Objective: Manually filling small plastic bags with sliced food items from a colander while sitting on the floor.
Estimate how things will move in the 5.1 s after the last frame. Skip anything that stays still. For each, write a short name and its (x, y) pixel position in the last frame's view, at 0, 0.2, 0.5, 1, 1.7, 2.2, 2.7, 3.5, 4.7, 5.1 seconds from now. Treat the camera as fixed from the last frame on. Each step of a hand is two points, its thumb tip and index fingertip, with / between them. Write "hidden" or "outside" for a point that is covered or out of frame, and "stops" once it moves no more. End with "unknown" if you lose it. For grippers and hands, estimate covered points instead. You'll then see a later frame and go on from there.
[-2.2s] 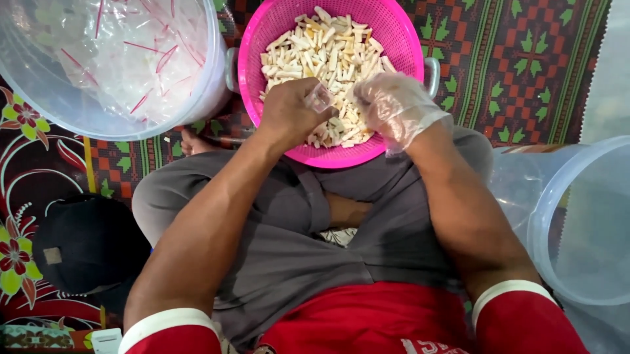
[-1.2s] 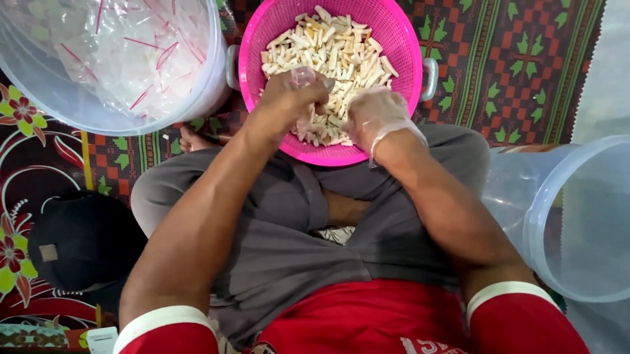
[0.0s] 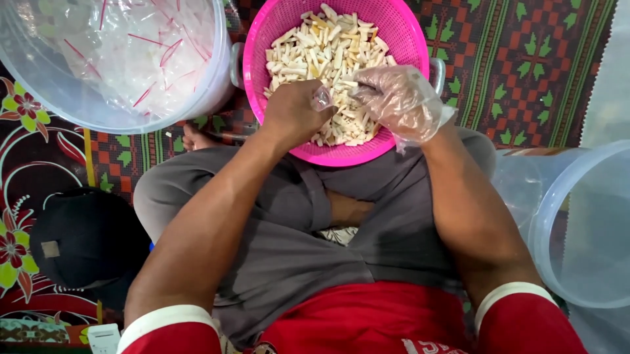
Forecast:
small clear zip bag with red seal: (322, 98) (323, 99) (325, 105) (327, 110) (323, 100) (334, 106) (336, 106) (336, 105) (339, 96) (341, 97)
few pale food sticks: (348, 85) (344, 92) (335, 103) hidden hidden hidden hidden hidden hidden hidden
left hand: (329, 111)/(318, 105) (326, 111)/(318, 101) (320, 119)/(317, 107) (315, 124)/(318, 111) (338, 121)/(341, 112) (340, 134)/(345, 118) (343, 136)/(349, 125) (348, 128)/(350, 124) (334, 83)/(345, 81) (332, 79)/(341, 81)
right hand: (359, 95)/(354, 84) (357, 103)/(354, 87) (349, 115)/(345, 109) (338, 108)/(339, 120) (348, 98)/(329, 99) (346, 99)/(340, 82) (349, 98)/(344, 84) (343, 94)/(345, 90) (362, 80)/(358, 85) (359, 85)/(361, 83)

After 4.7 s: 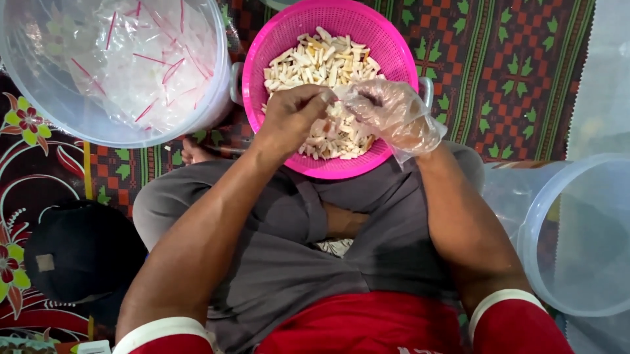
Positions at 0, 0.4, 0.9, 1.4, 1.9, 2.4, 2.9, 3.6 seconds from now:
small clear zip bag with red seal: (333, 112) (334, 113) (337, 109) (351, 97) outside hidden hidden hidden
left hand: (328, 100)/(338, 98) (325, 96)/(334, 99) (318, 85)/(330, 102) (318, 91)/(330, 104) (331, 114)/(330, 113) (334, 123)/(330, 122) (330, 119)/(321, 120) (307, 109)/(305, 106)
right hand: (355, 98)/(350, 102) (351, 102)/(353, 100) (355, 93)/(355, 103) (368, 75)/(364, 79) outside outside (378, 12)/(383, 8) (332, 110)/(333, 99)

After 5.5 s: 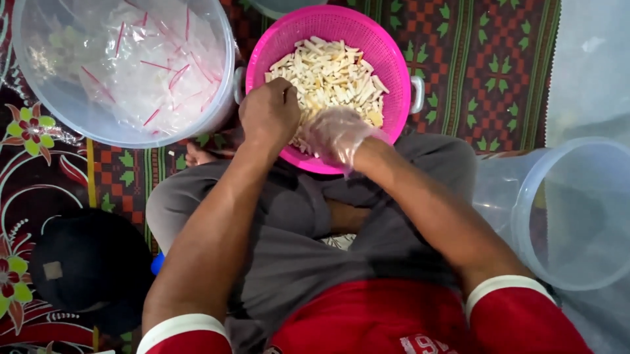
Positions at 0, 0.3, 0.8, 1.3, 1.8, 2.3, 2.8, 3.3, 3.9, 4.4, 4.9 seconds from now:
left hand: (292, 92)/(290, 93) (292, 91)/(292, 92) (290, 87)/(288, 85) (292, 90)/(291, 89) (298, 100)/(296, 101) (299, 116)/(298, 115) (305, 126)/(299, 125) (315, 137)/(306, 136) (310, 128)/(309, 123) (309, 134)/(308, 128) (327, 131)/(325, 125)
right hand: (317, 146)/(316, 141) (317, 126)/(318, 115) (304, 117)/(307, 124) (308, 144)/(319, 139) (319, 122)/(316, 128) (345, 116)/(342, 117) (345, 93)/(351, 94) (334, 85)/(350, 97) (135, 59)/(101, 53) (182, 56)/(182, 62) (157, 45)/(158, 44)

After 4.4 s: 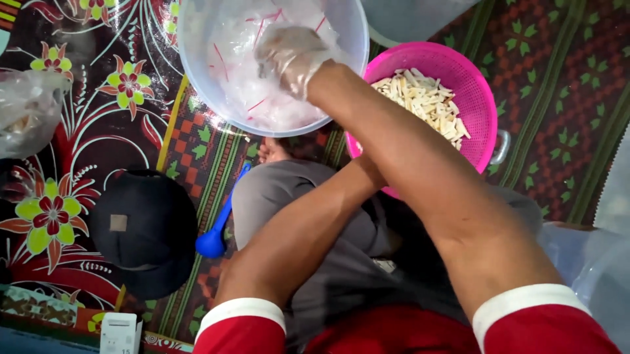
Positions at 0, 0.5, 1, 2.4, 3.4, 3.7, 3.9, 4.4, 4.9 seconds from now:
small clear zip bag with red seal: hidden (278, 54) (417, 89) (407, 141) stops
left hand: (366, 159)/(364, 152) (383, 160)/(380, 154) (403, 155)/(397, 148) (398, 144)/(396, 148) (392, 140)/(392, 135) (391, 137)/(394, 137) (398, 136)/(393, 140) (403, 137)/(393, 144) (396, 138)/(387, 143)
right hand: (280, 62)/(277, 67) (287, 53)/(287, 52) (439, 96)/(432, 93) (414, 143)/(411, 144) (422, 133)/(413, 137) (422, 135)/(409, 140) (415, 138)/(406, 146) (418, 142)/(413, 149) (418, 142)/(415, 151)

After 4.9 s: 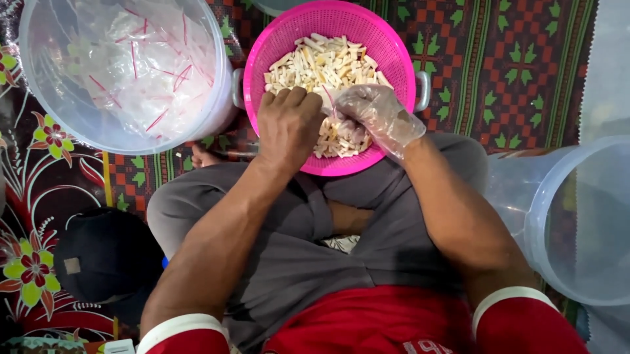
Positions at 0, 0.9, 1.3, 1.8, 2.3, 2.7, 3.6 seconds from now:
small clear zip bag with red seal: (330, 102) (330, 102) (326, 105) (322, 109) (318, 106) (314, 105) (326, 116)
left hand: (320, 104)/(311, 112) (325, 111)/(315, 103) (320, 107)/(317, 109) (316, 109)/(316, 118) (317, 113)/(308, 123) (323, 118)/(310, 126) (325, 134)/(319, 104)
right hand: (341, 102)/(342, 113) (347, 97)/(341, 100) (332, 104)/(330, 117) (326, 108)/(326, 119) (331, 112)/(330, 115) (336, 114)/(331, 117) (332, 122)/(324, 118)

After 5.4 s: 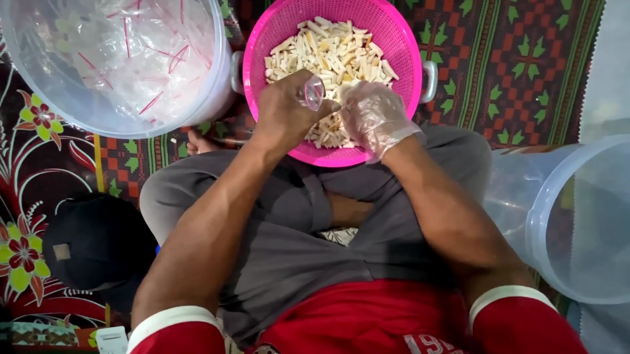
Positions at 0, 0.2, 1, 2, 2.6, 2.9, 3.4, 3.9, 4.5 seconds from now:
small clear zip bag with red seal: (312, 94) (308, 95) (318, 107) (319, 116) (320, 118) (321, 118) (321, 118) (326, 117) (327, 109)
few pale food sticks: hidden (342, 92) (343, 90) (330, 105) (327, 106) (327, 105) (328, 105) hidden hidden
left hand: (333, 107)/(319, 96) (327, 103)/(315, 95) (321, 118)/(314, 110) (306, 118)/(308, 111) (308, 125)/(308, 116) (314, 130)/(310, 121) (322, 130)/(314, 118) (336, 138)/(324, 124) (347, 135)/(335, 125)
right hand: (357, 88)/(350, 89) (342, 100)/(344, 90) (349, 92)/(344, 88) (346, 117)/(341, 110) (339, 121)/(327, 112) (341, 117)/(330, 111) (338, 113)/(330, 107) (334, 110)/(327, 110) (340, 101)/(337, 98)

